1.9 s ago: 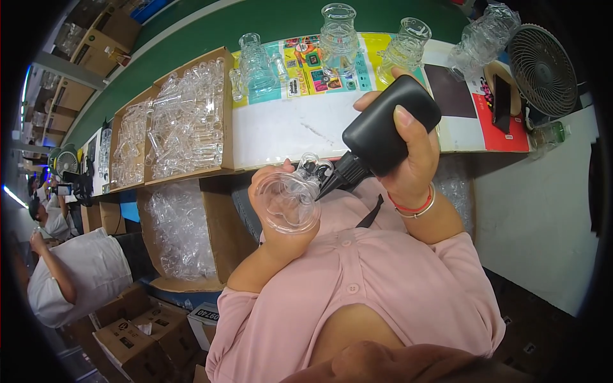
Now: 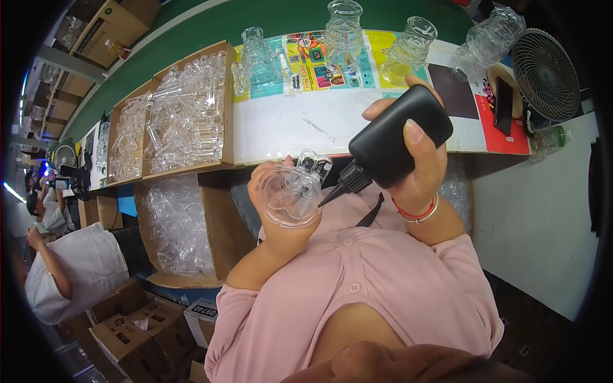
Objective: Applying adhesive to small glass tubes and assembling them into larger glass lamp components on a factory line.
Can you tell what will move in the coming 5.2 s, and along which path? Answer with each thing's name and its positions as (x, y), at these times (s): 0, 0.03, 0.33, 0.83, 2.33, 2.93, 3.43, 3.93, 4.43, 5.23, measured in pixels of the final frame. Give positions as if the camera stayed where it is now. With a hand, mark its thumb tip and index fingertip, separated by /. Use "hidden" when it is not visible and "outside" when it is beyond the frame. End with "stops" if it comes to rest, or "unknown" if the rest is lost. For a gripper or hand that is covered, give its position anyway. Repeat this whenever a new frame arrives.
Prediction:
black glue bottle with nozzle: (396, 140) (396, 139) (399, 137) (398, 138) (397, 144) (395, 156) (399, 158) (409, 150) (403, 153) (406, 132)
left hand: (318, 198)/(278, 167) (318, 198)/(281, 169) (317, 198)/(287, 175) (319, 202)/(270, 163) (333, 202)/(292, 176) (340, 203)/(283, 169) (336, 204)/(283, 166) (335, 207)/(284, 168) (338, 202)/(284, 170) (327, 200)/(284, 158)
right hand: (412, 125)/(408, 74) (412, 124)/(408, 74) (415, 122)/(410, 73) (416, 122)/(409, 73) (419, 128)/(408, 76) (419, 144)/(413, 82) (422, 148)/(420, 82) (431, 137)/(424, 80) (426, 141)/(421, 78) (430, 113)/(414, 72)

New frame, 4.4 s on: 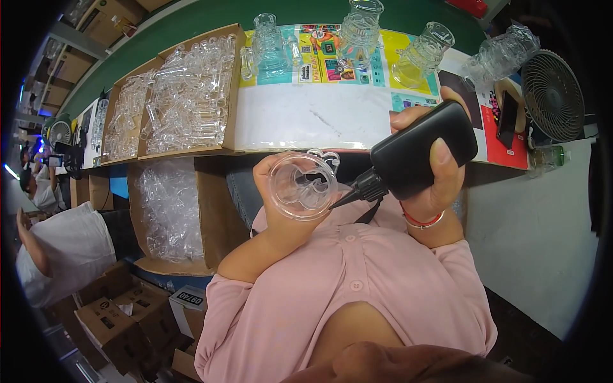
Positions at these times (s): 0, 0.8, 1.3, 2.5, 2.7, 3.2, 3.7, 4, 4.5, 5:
black glue bottle with nozzle: (418, 153) (419, 133) (422, 135) (413, 151) (413, 154) (412, 154) (419, 149) (419, 144) (418, 105) (451, 110)
clear flared glass piece with wide rim: (304, 184) (303, 174) (302, 176) (304, 177) (305, 177) (306, 176) (305, 176) (304, 177) (330, 176) (358, 149)
left hand: (342, 197)/(291, 160) (331, 194)/(291, 148) (327, 191)/(292, 155) (328, 191)/(292, 155) (329, 191)/(294, 155) (331, 191)/(294, 155) (331, 190)/(292, 154) (330, 192)/(294, 155) (348, 195)/(324, 156) (370, 168)/(355, 134)
right hand: (444, 145)/(441, 83) (448, 118)/(433, 76) (448, 120)/(439, 78) (438, 143)/(439, 84) (436, 147)/(440, 85) (434, 146)/(438, 84) (445, 141)/(445, 82) (444, 132)/(438, 82) (429, 96)/(411, 85) (453, 108)/(441, 98)

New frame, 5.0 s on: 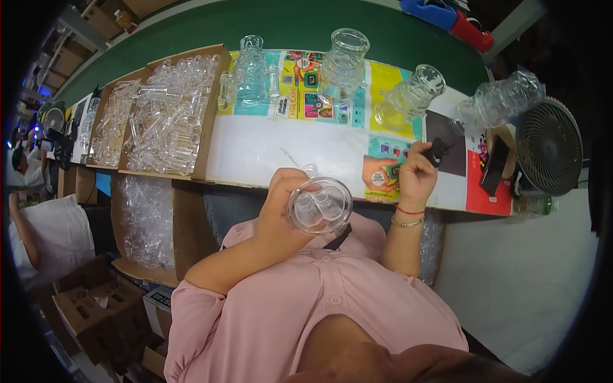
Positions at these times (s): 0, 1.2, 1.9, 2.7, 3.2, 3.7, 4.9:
clear flared glass piece with wide rim: (317, 203) (323, 174) (348, 178) (359, 207) (293, 259) (277, 276) (286, 268)
large glass lamp body with side tubes: (249, 77) (249, 77) (259, 71) (232, 65) (194, 148) (191, 177) (213, 172)
left hand: (328, 222)/(314, 188) (332, 205)/(325, 154) (285, 66)/(243, 50) (231, 75)/(228, 53) (176, 199)/(194, 125) (179, 238)/(192, 150) (200, 238)/(214, 149)
right hand: (437, 153)/(424, 141) (308, 203)/(305, 165) (328, 203)/(336, 166) (341, 238)/(347, 195) (295, 282)/(281, 251) (273, 295)/(265, 266) (279, 287)/(274, 253)

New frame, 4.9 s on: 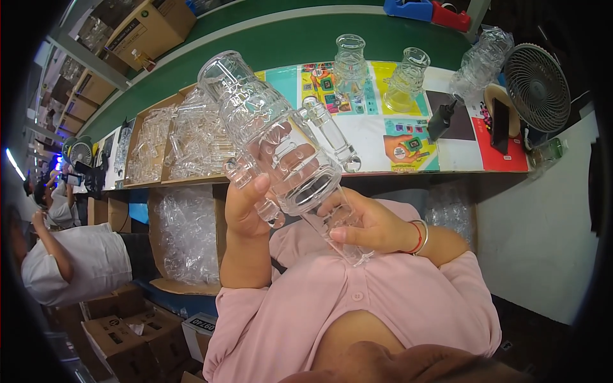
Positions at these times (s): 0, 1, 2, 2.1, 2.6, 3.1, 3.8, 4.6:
clear flared glass piece with wide rim: (335, 220) (336, 221) (328, 229) (323, 235) (328, 233) (353, 194) (383, 211) (402, 205)
large glass lamp body with side tubes: (271, 132) (274, 134) (250, 185) (245, 196) (255, 196) (264, 121) (299, 216) (346, 245)
left hand: (263, 180)/(267, 123) (267, 182)/(270, 125) (133, 159)/(174, 103) (119, 190)/(147, 142) (143, 157)/(174, 153) (192, 91)/(216, 60) (254, 204)/(264, 198) (299, 323)/(306, 299)
right hand: (332, 235)/(323, 212) (332, 234)/(325, 215) (331, 252)/(330, 216) (328, 258)/(325, 220) (324, 257)/(315, 221) (355, 151)/(321, 179) (405, 219)/(384, 192) (418, 189)/(407, 175)

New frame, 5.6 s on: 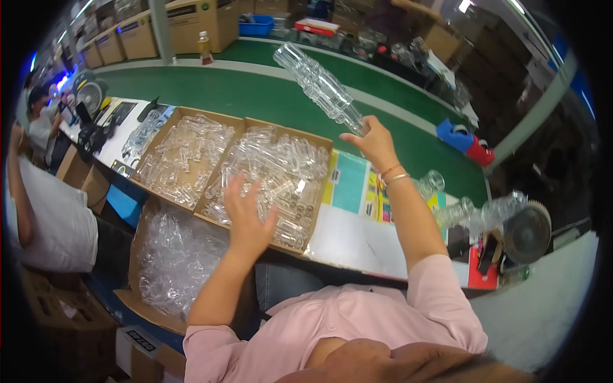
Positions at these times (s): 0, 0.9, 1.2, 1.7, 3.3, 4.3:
black glue bottle with nozzle: (458, 248) (458, 248) (458, 248) (458, 248) (454, 249) (420, 254)
clear flared glass piece with wide rim: (352, 118) (317, 110) (325, 113) stops
large glass lamp body with side tubes: (311, 79) (287, 102) stops
left hand: (271, 206)/(256, 179) (350, 257)/(357, 225) (446, 316)/(456, 300) (441, 335)/(463, 319) unknown
right hand: (345, 137)/(363, 127) (317, 117)/(325, 92) (323, 134)/(327, 106) (356, 291)/(340, 285) (442, 249)/(447, 243) (396, 256)/(410, 247)

